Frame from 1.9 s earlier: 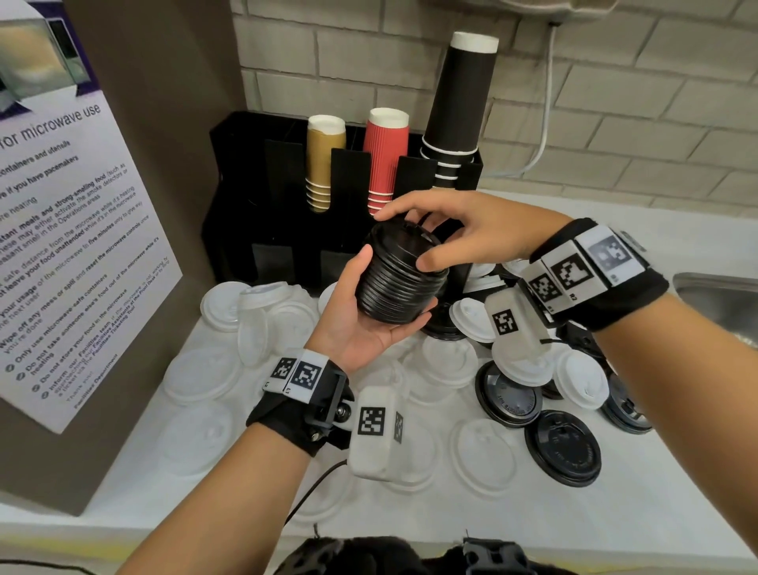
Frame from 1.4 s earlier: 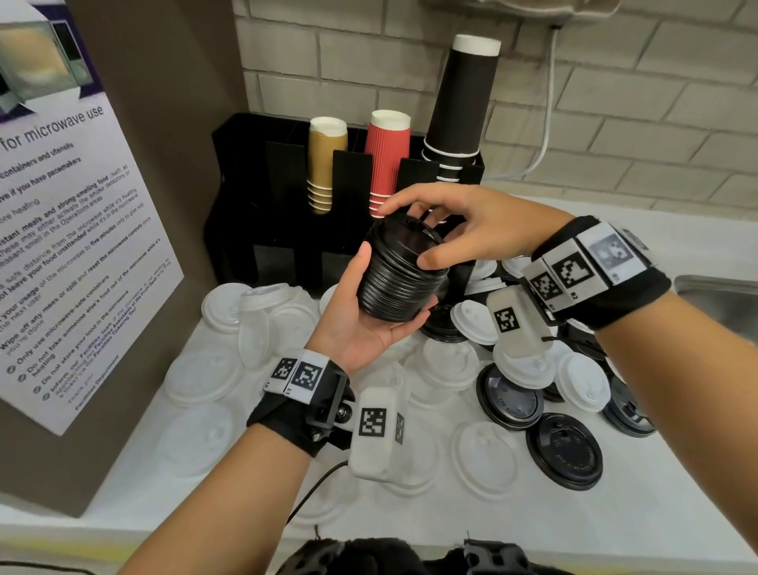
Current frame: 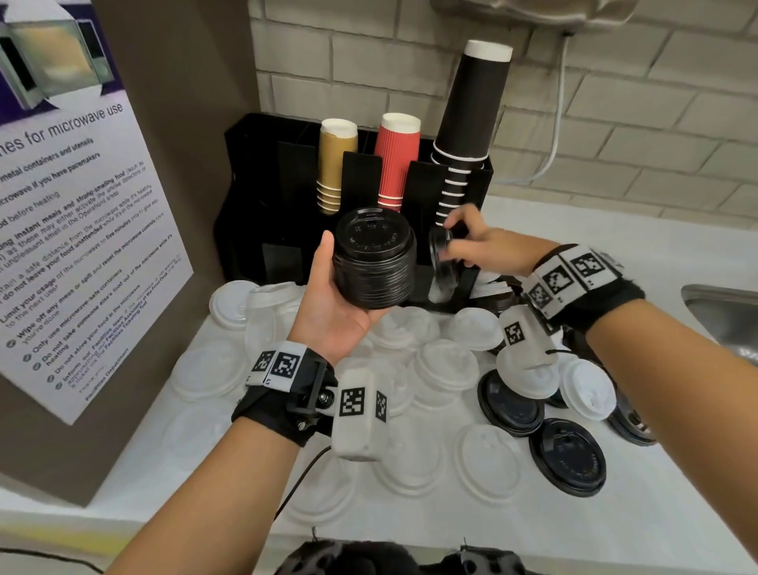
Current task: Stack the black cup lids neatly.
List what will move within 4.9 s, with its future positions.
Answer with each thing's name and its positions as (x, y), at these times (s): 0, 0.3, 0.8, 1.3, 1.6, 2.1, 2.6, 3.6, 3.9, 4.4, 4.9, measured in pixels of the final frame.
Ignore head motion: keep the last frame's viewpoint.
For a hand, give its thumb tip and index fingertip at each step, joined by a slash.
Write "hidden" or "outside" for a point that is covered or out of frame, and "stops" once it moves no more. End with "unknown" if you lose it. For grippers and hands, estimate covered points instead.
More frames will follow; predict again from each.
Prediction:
stack of black cup lids: (374, 258) (393, 259) (433, 271) (429, 266) (410, 257) (409, 258) (406, 259) (434, 270) (436, 272) (409, 255) (430, 260)
black cup lid: (442, 261) (440, 219) (439, 234) hidden hidden hidden hidden hidden hidden hidden hidden
black cup lid: (510, 404) (510, 404) (510, 404) (510, 404) (510, 404) (505, 402) (505, 274) (446, 230) (447, 232) hidden hidden
left hand: (333, 235)/(384, 233) (367, 240)/(385, 240) (424, 277)/(418, 241) (412, 263)/(417, 241) (402, 265)/(400, 238) (397, 264)/(397, 239) (402, 269)/(400, 240) (432, 284)/(422, 241) (433, 282)/(423, 242) (406, 268)/(401, 236) (426, 272)/(422, 241)
right hand: (438, 250)/(445, 229) (441, 223)/(440, 177) (434, 235)/(418, 210) (453, 274)/(445, 197) (502, 393)/(482, 342) (526, 426)/(474, 369) (499, 291)/(514, 235) (438, 237)/(422, 208) (439, 243)/(423, 214) (528, 409)/(532, 380) (563, 485)/(560, 430)

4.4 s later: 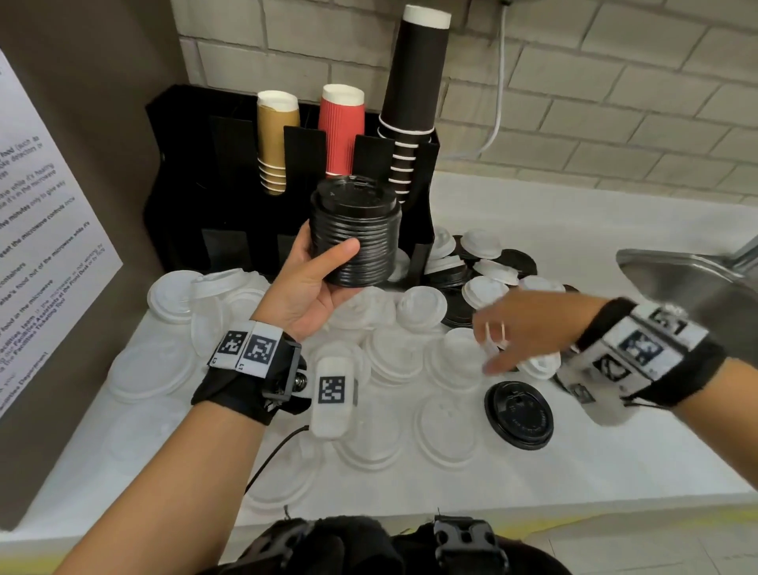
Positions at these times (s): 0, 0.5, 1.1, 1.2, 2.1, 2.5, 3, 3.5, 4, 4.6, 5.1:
stack of black cup lids: (355, 231) (377, 235) (387, 243) (390, 247) (389, 243) (347, 226) (346, 229) (351, 227) (351, 225) (363, 232) (375, 235)
black cup lid: (519, 414) (522, 419) (446, 204) (427, 202) (395, 208) hidden hidden hidden hidden hidden hidden
black cup lid: (458, 307) (458, 307) (458, 307) (458, 307) (458, 307) (458, 307) (456, 303) (455, 302) (449, 268) (404, 181) (380, 186)
left hand: (352, 244)/(346, 212) (373, 247)/(368, 217) (390, 256)/(378, 219) (394, 260)/(382, 221) (389, 261)/(378, 221) (343, 244)/(335, 209) (346, 246)/(336, 211) (352, 245)/(341, 210) (350, 243)/(339, 208) (368, 247)/(352, 212) (377, 258)/(358, 212)
right hand: (480, 374)/(483, 346) (515, 441)/(511, 391) (442, 225)/(455, 164) (424, 215)/(430, 160) (412, 182)/(406, 149) (445, 319)/(455, 295) (449, 317)/(457, 290) (441, 332)/(436, 284) (460, 290)/(434, 252) (411, 204)/(403, 144) (389, 201)/(367, 169)

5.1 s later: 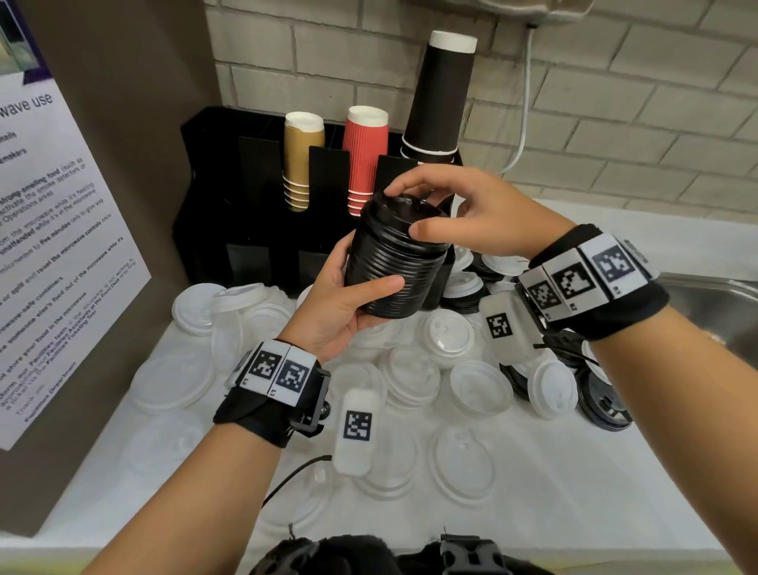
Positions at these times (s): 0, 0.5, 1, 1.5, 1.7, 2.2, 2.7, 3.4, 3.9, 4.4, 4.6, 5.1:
stack of black cup lids: (397, 257) (391, 254) (366, 240) (351, 243) (350, 244) (362, 248) (385, 254) (409, 262) (406, 260) (388, 256) (382, 258) (372, 258)
black cup lid: (464, 300) (464, 300) (464, 300) (470, 293) (467, 294) (486, 281) (479, 185) (433, 203) (422, 212) hidden hidden hidden
left hand: (398, 280)/(379, 232) (391, 278)/(376, 233) (371, 263)/(353, 222) (347, 268)/(340, 225) (344, 272)/(342, 227) (357, 274)/(352, 228) (388, 275)/(372, 232) (410, 292)/(393, 241) (402, 287)/(390, 240) (385, 283)/(374, 237) (376, 284)/(370, 239) (364, 286)/(364, 242)
right hand: (412, 224)/(390, 192) (416, 192)/(406, 162) (463, 299)/(475, 267) (455, 309)/(460, 253) (445, 311)/(460, 256) (481, 301)/(477, 257) (478, 219)/(461, 187) (431, 239)/(403, 186) (429, 231)/(423, 168) (511, 352)/(536, 313) (503, 368)/(522, 317) (518, 343)/(502, 285)

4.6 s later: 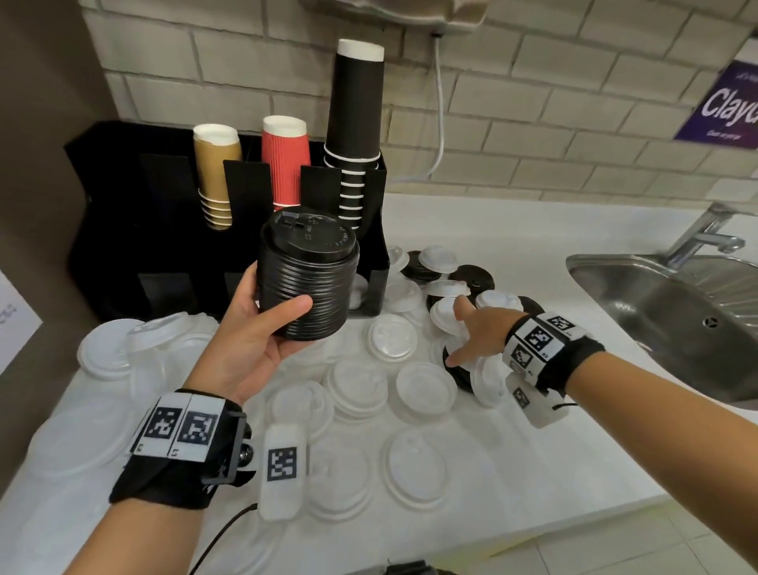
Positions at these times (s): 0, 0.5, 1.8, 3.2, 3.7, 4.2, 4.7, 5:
stack of black cup lids: (307, 274) (297, 275) (328, 277) (329, 281) (311, 274) (313, 274) (316, 272) (324, 271)
black cup lid: (458, 369) (458, 369) (458, 305) (336, 236) (315, 231) hidden hidden hidden
black cup lid: (540, 382) (540, 382) (540, 382) (540, 382) (540, 382) (540, 382) (545, 392) (490, 329)
left hand: (303, 302)/(293, 255) (291, 305)/(287, 260) (327, 305)/(314, 260) (332, 311)/(313, 260) (311, 308)/(292, 258) (307, 305)/(298, 257) (312, 303)/(303, 254) (322, 301)/(309, 254)
right hand: (446, 366)/(459, 313) (456, 340)/(436, 285) (456, 321)/(453, 273) (342, 257)/(300, 208) (448, 264)/(453, 258) (514, 365)/(544, 322) (541, 405)/(517, 315) (494, 342)/(473, 289)

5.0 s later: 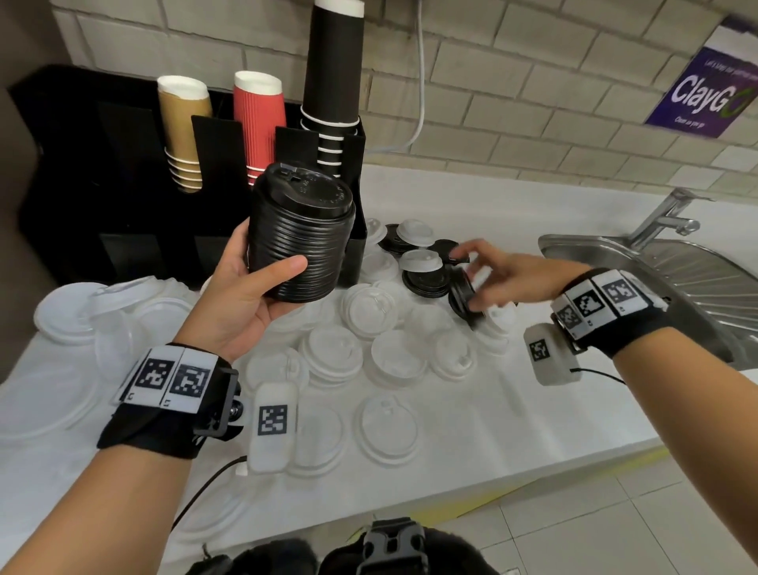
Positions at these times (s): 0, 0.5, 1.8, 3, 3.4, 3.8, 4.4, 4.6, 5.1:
stack of black cup lids: (300, 232) (305, 242) (307, 227) (313, 230) (322, 239) (325, 259) (316, 268) (314, 270) (330, 260)
black cup lid: (463, 296) (337, 201) (314, 183) hidden hidden hidden hidden hidden hidden
black cup lid: (469, 302) (469, 302) (469, 302) (452, 281) (404, 202) (337, 213) (294, 222) (279, 223) (322, 216)
left hand: (297, 262)/(284, 215) (310, 271)/(286, 218) (307, 261)/(287, 214) (316, 260)/(292, 213) (318, 260)/(303, 222) (327, 285)/(308, 233) (312, 295)/(299, 239) (310, 297)/(299, 247) (318, 285)/(308, 239)
right hand: (466, 309)/(448, 258) (345, 210)/(334, 152) (456, 276)/(474, 273) (441, 275)/(452, 240) (407, 198)/(416, 165) (344, 205)/(345, 174) (312, 225)/(312, 199) (305, 236)/(311, 208) (361, 200)/(337, 194)

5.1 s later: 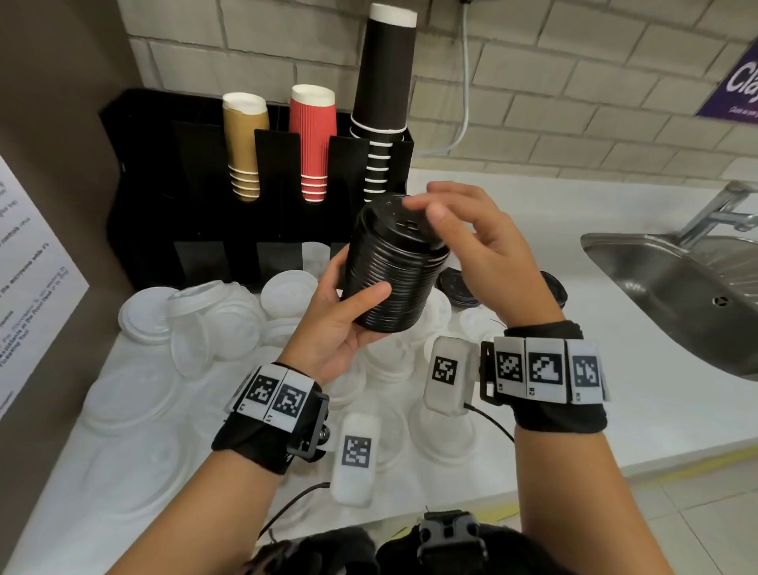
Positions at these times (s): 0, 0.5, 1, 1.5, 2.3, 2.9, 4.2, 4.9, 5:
stack of black cup lids: (396, 263) (366, 220) (368, 216) (376, 226) (390, 227) (388, 214) (393, 227) (400, 225) (395, 221)
black cup lid: (455, 287) (464, 286) (468, 282) (419, 178) (409, 178) (401, 168) hidden hidden hidden
black cup lid: (552, 289) (552, 289) (552, 289) (552, 289) (552, 289) hidden (459, 151) (440, 173) (418, 173)
left hand: (386, 287)/(372, 244) (365, 246)/(340, 210) (368, 240)/(342, 208) (385, 248)/(347, 213) (388, 252)/(355, 216) (391, 240)/(360, 206) (388, 254)/(364, 212) (391, 250)/(368, 214) (388, 246)/(365, 212)
right hand: (435, 206)/(410, 200) (458, 295)/(447, 275) (453, 290)/(445, 267) (424, 196)/(406, 146) (411, 193)/(378, 156) (511, 242)/(516, 238) (445, 160)/(408, 121) (421, 201)/(380, 156) (428, 160)/(398, 120)

